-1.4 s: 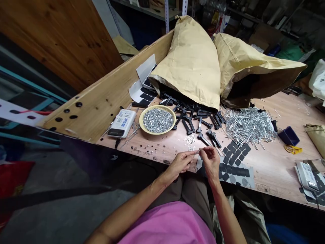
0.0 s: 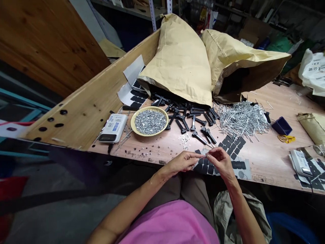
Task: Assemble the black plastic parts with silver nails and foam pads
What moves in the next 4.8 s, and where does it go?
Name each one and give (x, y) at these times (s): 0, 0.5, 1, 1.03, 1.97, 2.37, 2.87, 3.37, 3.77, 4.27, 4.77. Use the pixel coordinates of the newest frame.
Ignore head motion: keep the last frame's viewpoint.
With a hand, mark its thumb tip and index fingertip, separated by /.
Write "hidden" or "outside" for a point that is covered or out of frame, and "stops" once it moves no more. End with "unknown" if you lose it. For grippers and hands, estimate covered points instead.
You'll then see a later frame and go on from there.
black plastic part with silver nail: (199, 157) (205, 158) (213, 176) (214, 177) (228, 186) (229, 185) (243, 185) (227, 186) (245, 210) hidden hidden
black plastic part with silver nail: (200, 139) (200, 139) (200, 139) (200, 139) (200, 139) (199, 140) (197, 151) (196, 158) (193, 155) (175, 148) (174, 148)
left hand: (201, 159)/(206, 157) (202, 162)/(209, 159) (221, 163)/(221, 166) (222, 165)/(221, 168) (208, 146)/(207, 147) (213, 147)/(212, 148) (217, 151)/(216, 150) (215, 156)/(215, 155) (198, 152)/(197, 153) (180, 149)/(181, 144) (179, 148)/(181, 144)

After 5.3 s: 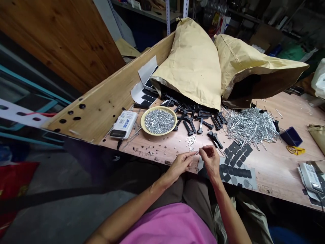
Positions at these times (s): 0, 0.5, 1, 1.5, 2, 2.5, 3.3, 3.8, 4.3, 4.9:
black plastic part with silver nail: (192, 155) (197, 158) (197, 169) (202, 171) (209, 168) (228, 174) (252, 186) (241, 188) (242, 184) (237, 187)
black plastic part with silver nail: (214, 141) (214, 141) (214, 141) (214, 141) (214, 141) (214, 141) (214, 141) (208, 141) (210, 148) (217, 157)
left hand: (196, 156)/(198, 152) (202, 159)/(203, 154) (203, 172)/(206, 168) (206, 172)/(207, 176) (207, 170)/(212, 169) (213, 161)/(214, 165) (223, 152)/(228, 150) (222, 151)/(221, 153) (228, 147)/(229, 148) (223, 157)/(223, 158)
right hand: (200, 150)/(203, 149) (205, 156)/(204, 155) (207, 167)/(204, 165) (211, 172)/(207, 171) (214, 167)/(212, 172) (225, 165)/(222, 171) (249, 187)/(245, 187) (244, 186)/(243, 186) (241, 186)/(240, 186) (231, 191)/(230, 191)

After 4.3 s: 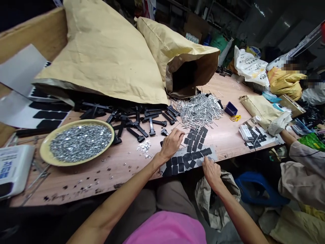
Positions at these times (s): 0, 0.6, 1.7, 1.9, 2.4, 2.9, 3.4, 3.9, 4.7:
black plastic part with silver nail: (165, 143) (174, 150) (111, 162) (115, 164) (123, 164) (127, 163) (135, 163) (139, 161) (143, 166)
left hand: (182, 134)/(184, 134) (179, 145)/(180, 146) (126, 157)/(128, 151) (130, 159)/(135, 154) (138, 159)/(143, 152) (138, 161)/(143, 154) (147, 160)/(153, 152) (151, 158)/(156, 150) (155, 167)/(163, 159)
right hand: (205, 161)/(205, 161) (197, 169)/(198, 170) (154, 154)/(152, 155) (157, 152)/(154, 153) (157, 149)/(155, 147) (153, 150)/(151, 152) (151, 150)/(157, 147) (157, 151)/(164, 148) (160, 158)/(159, 157)

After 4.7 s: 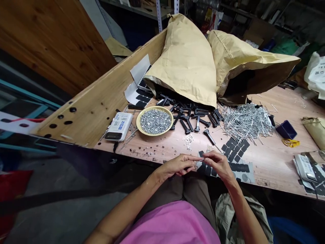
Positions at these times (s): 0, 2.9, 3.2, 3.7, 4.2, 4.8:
black plastic part with silver nail: (196, 160) (242, 178) (244, 181) (226, 184) (246, 197) hidden
black plastic part with silver nail: (210, 138) (199, 145) (201, 148) (214, 157) (207, 157) (184, 159)
left hand: (198, 164)/(203, 160) (214, 145)/(214, 150) (219, 146)/(219, 149) (216, 155)/(217, 158) (212, 158)/(212, 158) (189, 158)/(190, 156)
right hand: (204, 159)/(201, 156) (241, 181)/(241, 184) (245, 186)/(243, 186) (233, 185)/(233, 188) (248, 207)/(243, 208) (207, 156)/(204, 155)

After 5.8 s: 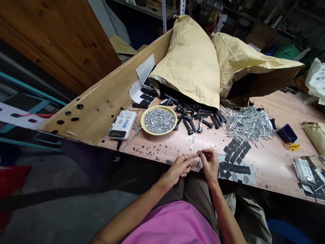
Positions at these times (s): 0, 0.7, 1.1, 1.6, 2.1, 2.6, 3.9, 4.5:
black plastic part with silver nail: (193, 157) (197, 166) (200, 161) (202, 163) (204, 166) (207, 168) (222, 168) (213, 203)
left hand: (197, 159)/(199, 155) (199, 170)/(203, 167) (203, 164)/(206, 160) (204, 167)/(208, 163) (200, 168)/(208, 165) (204, 170)/(204, 170) (212, 166)/(214, 170) (217, 180)/(218, 184)
right hand: (201, 153)/(202, 152) (204, 166)/(201, 167) (208, 159)/(205, 158) (209, 163)/(207, 162) (210, 166)/(209, 167) (212, 171)/(208, 170) (219, 163)/(219, 172) (212, 188)/(207, 191)

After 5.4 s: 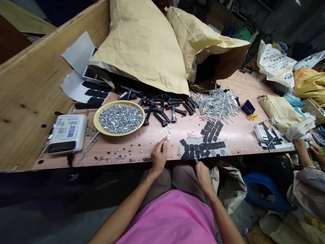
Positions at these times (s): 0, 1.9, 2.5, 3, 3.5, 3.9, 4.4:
black T-shaped plastic part: (180, 112) (180, 112) (180, 112) (188, 109) (187, 117) (190, 113) (176, 116)
black T-shaped plastic part: hidden (177, 101) (177, 101) (177, 101) (178, 108) (186, 121) (176, 121)
left hand: (164, 143)/(168, 138) (166, 143)/(167, 136) (182, 123)/(185, 120) (179, 111)/(183, 110) (181, 105)/(181, 104) (191, 115)/(188, 115) (181, 105)/(183, 110)

